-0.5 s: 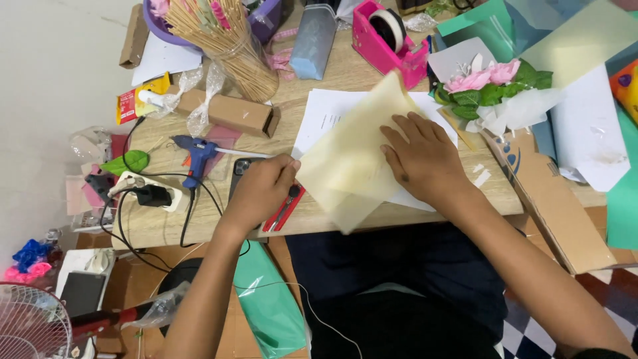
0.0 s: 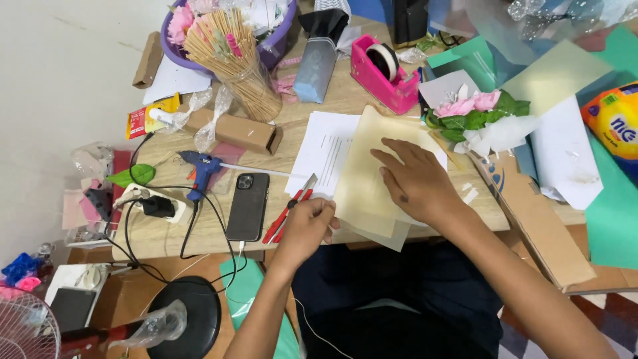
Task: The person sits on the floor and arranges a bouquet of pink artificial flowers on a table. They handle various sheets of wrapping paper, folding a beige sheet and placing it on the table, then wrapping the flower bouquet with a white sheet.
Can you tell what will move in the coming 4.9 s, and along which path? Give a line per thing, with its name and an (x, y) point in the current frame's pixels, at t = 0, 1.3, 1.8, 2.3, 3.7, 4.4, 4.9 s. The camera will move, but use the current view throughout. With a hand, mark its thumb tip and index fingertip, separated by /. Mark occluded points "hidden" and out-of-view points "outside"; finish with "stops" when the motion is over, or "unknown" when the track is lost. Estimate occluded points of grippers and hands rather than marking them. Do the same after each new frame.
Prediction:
left hand: (331, 207)/(338, 218) (324, 207)/(319, 178) (348, 207)/(349, 179) (345, 197)/(347, 171) (370, 169)/(378, 138) (372, 173)/(367, 143) (380, 182)/(372, 148)
right hand: (385, 170)/(378, 155) (344, 154)/(347, 128) (346, 154)/(351, 126) (350, 143)/(359, 115) (383, 180)/(402, 160) (385, 175)/(392, 144) (390, 173)/(396, 145)

